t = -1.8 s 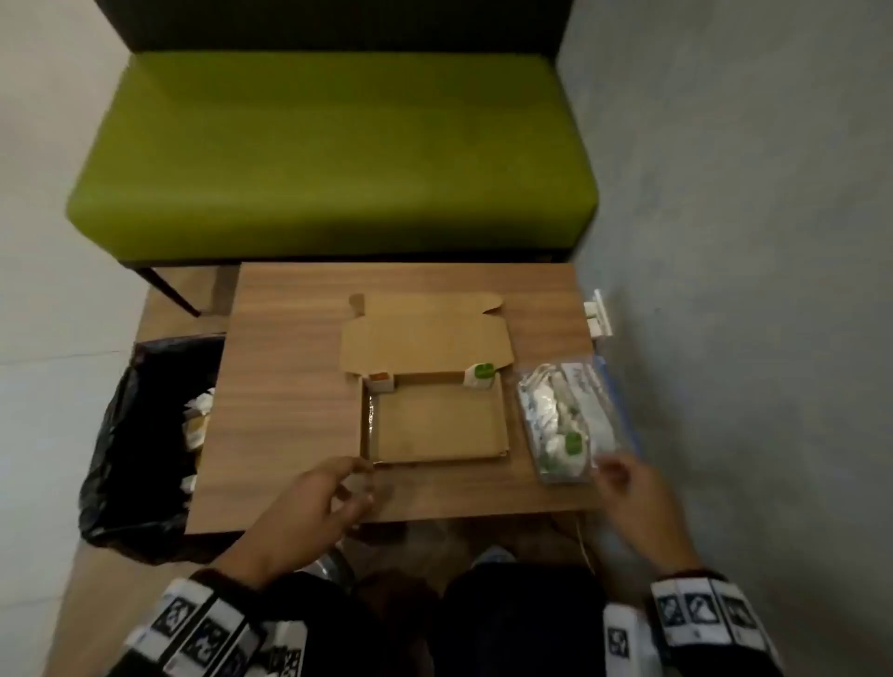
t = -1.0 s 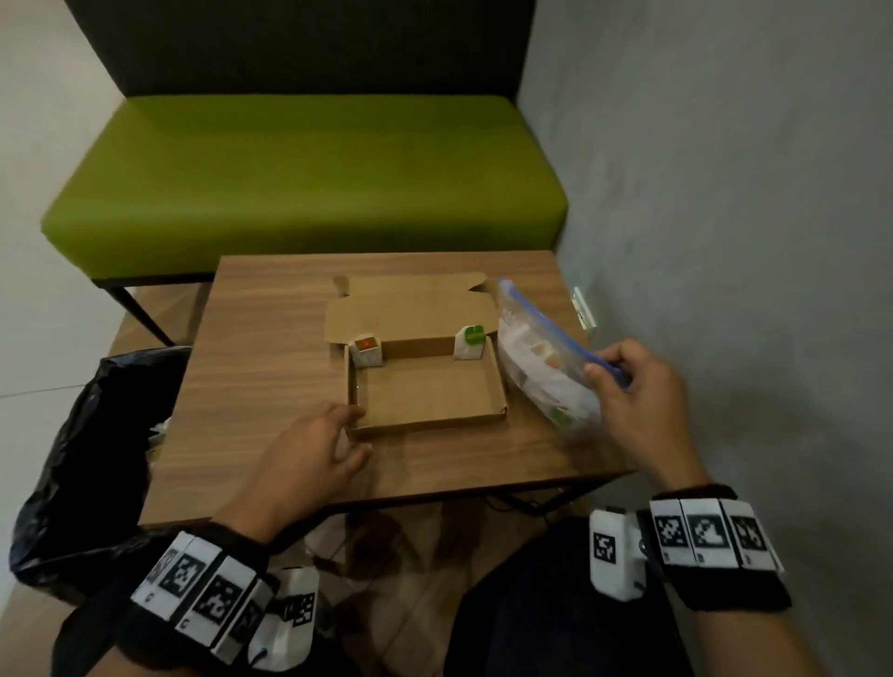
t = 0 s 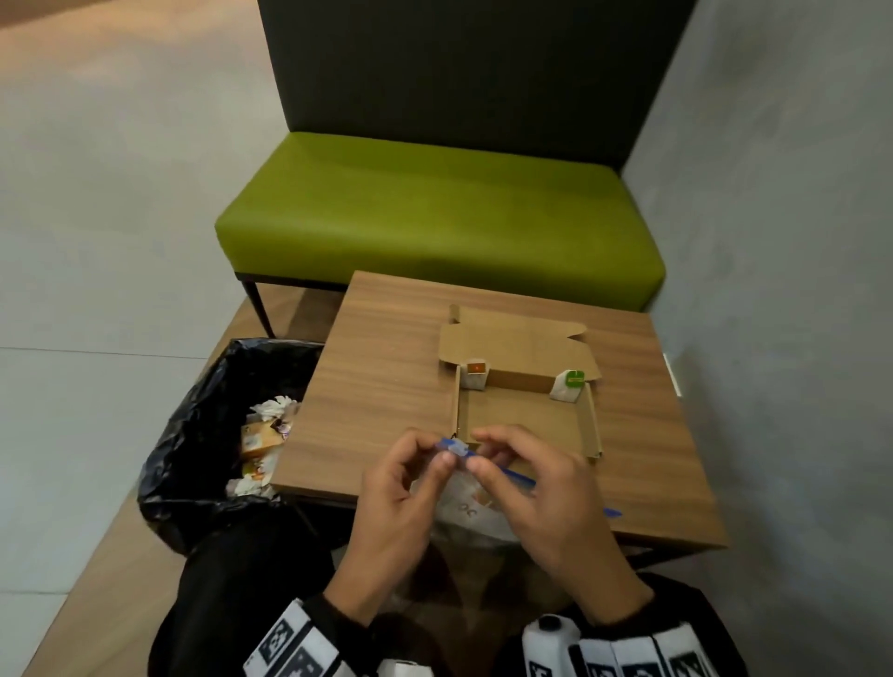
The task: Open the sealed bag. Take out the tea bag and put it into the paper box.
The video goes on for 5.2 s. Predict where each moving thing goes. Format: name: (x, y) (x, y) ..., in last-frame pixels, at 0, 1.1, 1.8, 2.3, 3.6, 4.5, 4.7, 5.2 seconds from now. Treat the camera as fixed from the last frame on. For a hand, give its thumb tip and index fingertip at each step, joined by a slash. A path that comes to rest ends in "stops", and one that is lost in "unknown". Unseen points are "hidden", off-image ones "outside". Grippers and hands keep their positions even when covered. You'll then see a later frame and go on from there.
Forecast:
clear zip bag with blue seal: (477, 500) (471, 525) (482, 579) (477, 591) (460, 591) (476, 584) (466, 592) (459, 569)
left hand: (453, 455)/(460, 455) (378, 478)/(395, 483) (470, 507)/(474, 538) (437, 517)/(450, 542) (406, 498)/(447, 545) (473, 529)/(477, 532) (454, 516)/(450, 558) (432, 497)/(432, 545)
right hand: (470, 464)/(463, 434) (576, 510)/(588, 511) (470, 565)/(492, 590) (515, 565)/(516, 588) (487, 555)/(515, 559) (522, 537)/(491, 553) (520, 526)/(498, 532) (487, 549)/(489, 531)

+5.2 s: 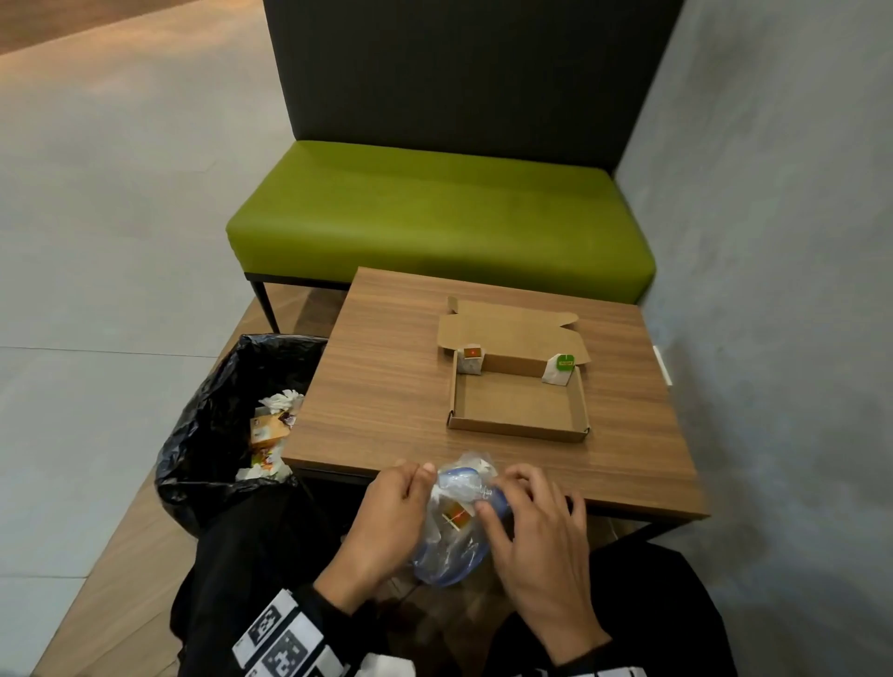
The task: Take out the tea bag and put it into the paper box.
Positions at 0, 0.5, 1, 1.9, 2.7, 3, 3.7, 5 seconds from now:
clear zip bag with blue seal: (455, 522) (455, 545) (457, 536) (462, 520) (467, 536) (459, 539) (435, 473) (397, 413)
left hand: (430, 458)/(429, 500) (476, 496)/(459, 508) (449, 474)/(442, 505) (432, 469)/(442, 492) (448, 476)/(445, 502) (419, 456)/(434, 471) (421, 466)/(407, 453) (371, 386)/(384, 352)
right hand: (479, 500)/(482, 490) (476, 484)/(471, 492) (496, 500)/(484, 494) (509, 501)/(479, 502) (494, 490)/(486, 498) (490, 489)/(498, 470) (471, 470)/(474, 468) (405, 393)/(409, 392)

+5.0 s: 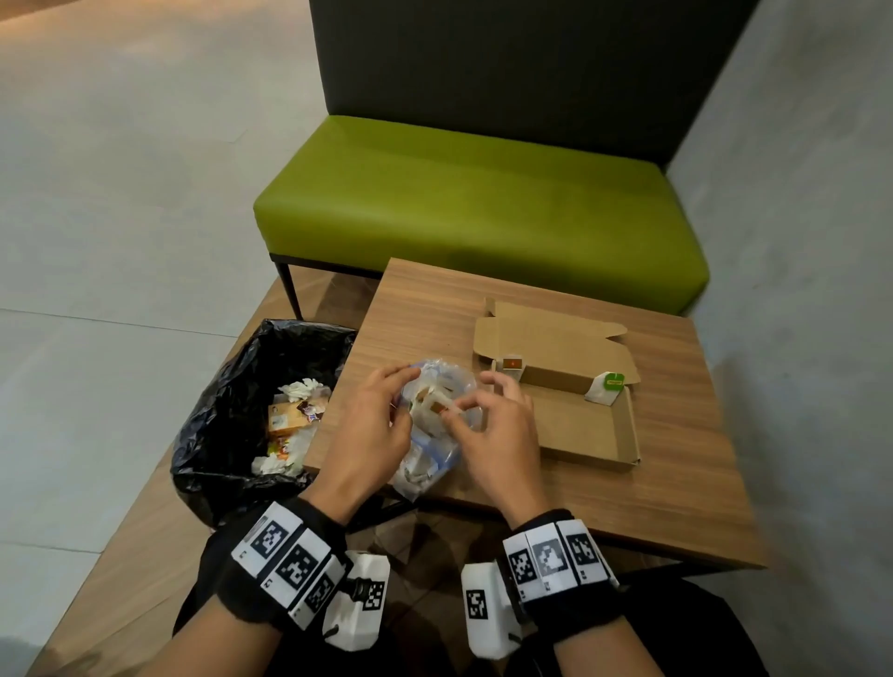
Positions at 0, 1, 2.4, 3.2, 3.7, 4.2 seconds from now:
clear zip bag with blue seal: (430, 430) (421, 392) stops
tea bag with orange tag: (433, 408) (527, 432) (512, 377) (525, 384) stops
tea bag with orange tag: hidden (520, 460) (501, 447) (516, 437) (496, 470) (495, 488)
left hand: (406, 401)/(421, 364) (509, 436)/(519, 436) (493, 447)/(499, 445) (503, 428)/(508, 428) (488, 451)/(508, 465) (506, 495)/(531, 487)
right hand: (442, 411)/(447, 410) (529, 443)/(533, 429) (517, 380)/(527, 377) (486, 502)/(488, 475) (534, 489)/(527, 479) (501, 491)/(510, 474)

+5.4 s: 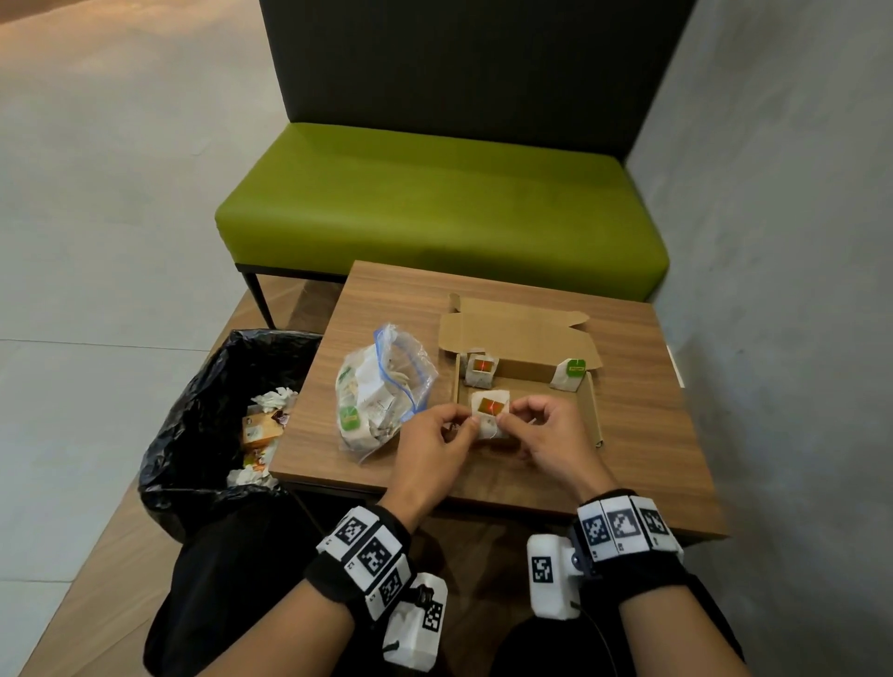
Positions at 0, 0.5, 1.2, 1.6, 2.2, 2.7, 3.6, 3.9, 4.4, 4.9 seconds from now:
clear zip bag with blue seal: (382, 391) (382, 391) (382, 391) (382, 391) (390, 393) (369, 418) (384, 431) (386, 436) (383, 432) (373, 395)
tea bag with orange tag: (488, 413) (484, 374) (475, 375) (476, 374) (469, 371) stops
tea bag with orange tag: hidden hidden hidden hidden hidden hidden (384, 404) (387, 408) (393, 383) (496, 408)
left hand: (477, 415)/(482, 413) (488, 454)/(484, 415) (487, 458)/(487, 421) (488, 451)/(490, 419) (371, 372)/(367, 355) (371, 402)/(354, 372) (384, 431)/(376, 370) (389, 429)/(381, 369) (380, 420)/(364, 366) (368, 371)/(346, 335)
right hand: (496, 417)/(495, 416) (487, 377)/(492, 384) (479, 384)/(486, 380) (488, 386)/(493, 379) (420, 375)/(430, 360) (398, 387)/(385, 389) (380, 417)/(403, 397) (397, 413)/(409, 402) (406, 386)/(406, 378) (501, 419)/(497, 411)

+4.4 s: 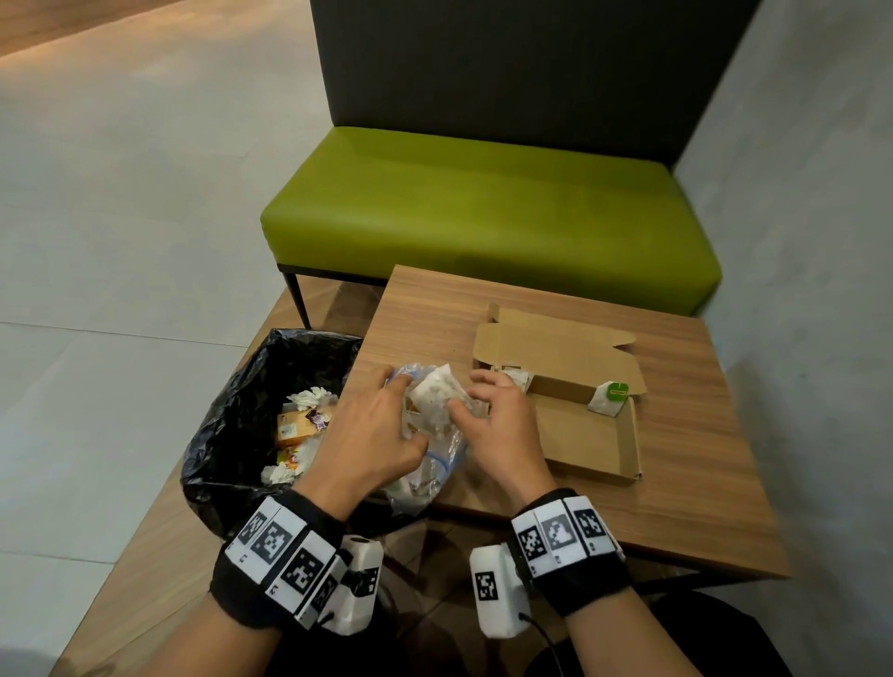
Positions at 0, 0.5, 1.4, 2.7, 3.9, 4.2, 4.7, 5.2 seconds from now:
clear zip bag with blue seal: (426, 444) (416, 404) stops
tea bag with orange tag: (437, 394) (544, 426) (508, 479) (555, 451) (529, 466) (535, 492) (530, 495) (522, 472)
left hand: (424, 432)/(409, 375) (412, 380)/(391, 343) (500, 472)/(497, 470) (547, 443)/(552, 443) (522, 447)/(529, 461) (533, 473)/(541, 484) (529, 471)/(537, 486) (519, 457)/(533, 453)
right hand: (451, 398)/(450, 390) (550, 438)/(545, 430) (515, 489)/(516, 475) (568, 468)/(562, 456) (545, 487)/(541, 475) (559, 460)/(549, 451) (545, 473)/(538, 469) (545, 466)/(546, 450)

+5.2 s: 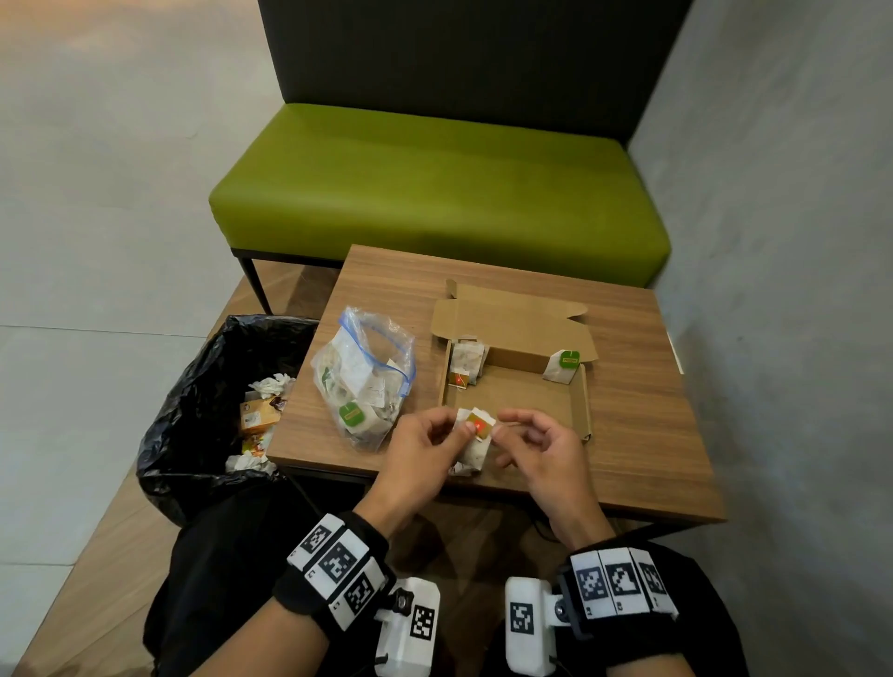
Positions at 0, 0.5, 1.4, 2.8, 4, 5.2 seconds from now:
tea bag with orange tag: (474, 437) (478, 402) (463, 364) stops
tea bag with orange tag: (462, 469) (462, 469) (462, 469) (459, 451) (463, 442) (465, 379)
left hand: (471, 423)/(484, 419) (470, 401)/(473, 393) (463, 429)/(459, 410) (458, 450)/(449, 456) (452, 437)/(452, 428) (464, 419)/(463, 405)
right hand: (495, 430)/(497, 415) (488, 406)/(485, 403) (474, 369)/(477, 377) (475, 453)/(480, 456) (456, 457)/(461, 445) (469, 385)/(473, 386)

